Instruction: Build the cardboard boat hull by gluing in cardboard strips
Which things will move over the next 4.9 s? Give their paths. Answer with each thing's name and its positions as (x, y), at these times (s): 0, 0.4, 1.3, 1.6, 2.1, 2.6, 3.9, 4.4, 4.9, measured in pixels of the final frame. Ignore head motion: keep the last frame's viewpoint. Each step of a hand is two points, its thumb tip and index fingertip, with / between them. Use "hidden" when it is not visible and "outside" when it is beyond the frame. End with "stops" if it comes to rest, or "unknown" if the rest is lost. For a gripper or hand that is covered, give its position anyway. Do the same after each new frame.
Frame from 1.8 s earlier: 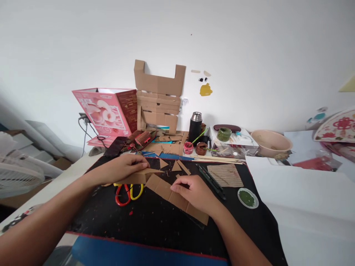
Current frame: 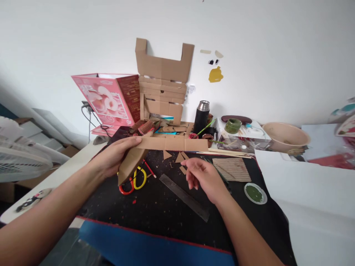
long cardboard strip: (173, 143) (199, 154) (197, 154) (197, 154) (196, 154) (195, 155) (196, 164) stops
pointed cardboard boat hull: (131, 163) (154, 178) (154, 173) (154, 173) (153, 173) (150, 172) (139, 167) stops
left hand: (144, 140)/(148, 142) (173, 160)/(174, 161) (169, 168)/(177, 155) (169, 169)/(177, 157) (168, 171)/(177, 159) (166, 168)/(174, 156) (154, 157)/(160, 149) (152, 158)/(159, 148) (151, 159)/(158, 150)
right hand: (186, 160)/(181, 166) (187, 157)/(189, 177) (190, 157)/(195, 174) (189, 158)/(195, 175) (187, 158)/(193, 174) (186, 159)/(192, 176) (174, 195)/(177, 188) (175, 195)/(177, 188) (173, 191)/(175, 184)

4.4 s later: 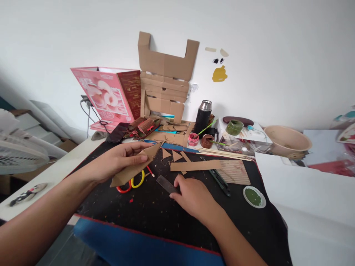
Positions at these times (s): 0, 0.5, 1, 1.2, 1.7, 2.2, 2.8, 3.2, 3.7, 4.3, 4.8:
pointed cardboard boat hull: (136, 166) (136, 167) (144, 182) (142, 183) (144, 182) (136, 181) (137, 172) (145, 172) (152, 176) (145, 189) (140, 190)
clear plastic ruler: (179, 196) (179, 196) (179, 196) (179, 196) (180, 198) (176, 197) (179, 190) (188, 171) (198, 163) (185, 166) (176, 169)
left hand: (151, 157)/(158, 148) (150, 158)/(158, 149) (162, 182)/(156, 179) (164, 182)/(158, 179) (161, 183)/(163, 175) (155, 181)/(159, 173) (158, 166)/(155, 159) (164, 160)/(158, 154) (167, 167)/(165, 162) (160, 190)/(165, 180) (158, 192)/(166, 182)
right hand: (173, 195)/(175, 188) (171, 192)/(173, 184) (170, 191)/(171, 182) (170, 192)/(172, 183) (168, 192)/(171, 189) (167, 190)/(172, 196) (168, 181)/(168, 187) (167, 177)/(166, 172) (189, 158)/(184, 166) (180, 165)/(181, 178) (177, 167)/(178, 180)

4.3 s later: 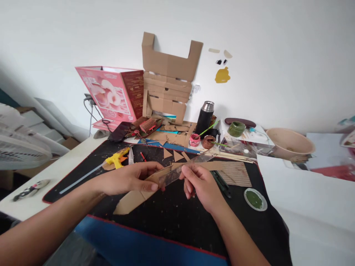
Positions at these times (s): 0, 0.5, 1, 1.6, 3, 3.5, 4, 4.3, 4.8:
pointed cardboard boat hull: (146, 188) (140, 189) stops
clear plastic ruler: (187, 166) (183, 169) stops
left hand: (161, 190)/(167, 180) (159, 192)/(167, 182) (158, 197)/(168, 185) stops

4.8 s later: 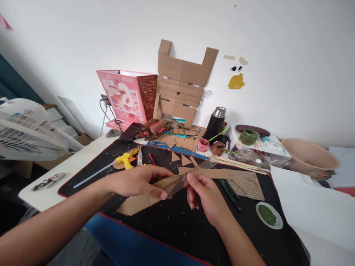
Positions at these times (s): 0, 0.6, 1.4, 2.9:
pointed cardboard boat hull: (151, 194) (151, 194) (143, 182) (130, 147)
clear plastic ruler: (192, 176) (193, 176) (195, 173) (200, 170)
left hand: (169, 201)/(178, 187) (170, 202)/(179, 189) (163, 181)/(167, 173) (184, 170)/(184, 167)
right hand: (188, 173)/(185, 187) (188, 172)/(185, 187) (192, 169)/(189, 183) (194, 166)/(192, 178)

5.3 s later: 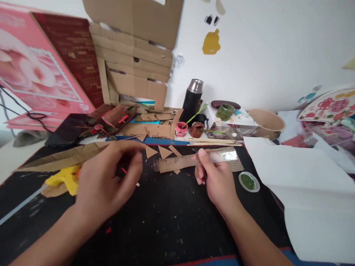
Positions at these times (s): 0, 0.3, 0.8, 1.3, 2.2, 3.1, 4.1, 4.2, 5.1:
long cardboard strip: (185, 162) (185, 162) (186, 153) (195, 147) (199, 152) (198, 156) (195, 157) (193, 154) (194, 159)
right hand: (200, 148)/(194, 160) (206, 145)/(200, 156) (207, 146)/(196, 159) (208, 145)/(198, 158) (200, 149)/(199, 174) (195, 151)/(198, 179) (193, 152)/(194, 183) stops

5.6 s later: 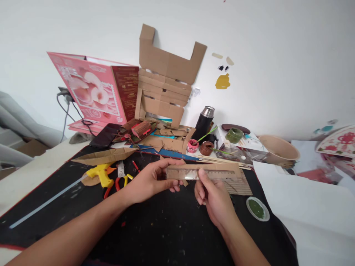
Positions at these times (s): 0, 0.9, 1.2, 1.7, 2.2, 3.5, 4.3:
clear plastic ruler: (201, 175) (202, 173) (203, 173) (203, 173) (203, 174) (208, 175) (203, 170)
left hand: (181, 183)/(184, 164) (174, 168)/(187, 162) (175, 173)/(187, 162) (178, 181)/(188, 164) (178, 177)/(188, 163) (181, 171)/(183, 178) (177, 164)/(179, 174)
right hand: (201, 166)/(202, 197) (204, 164)/(205, 196) (203, 165)/(205, 196) (204, 165)/(204, 197) (203, 166)/(204, 198) (201, 167)/(204, 200) (200, 170)/(194, 190)

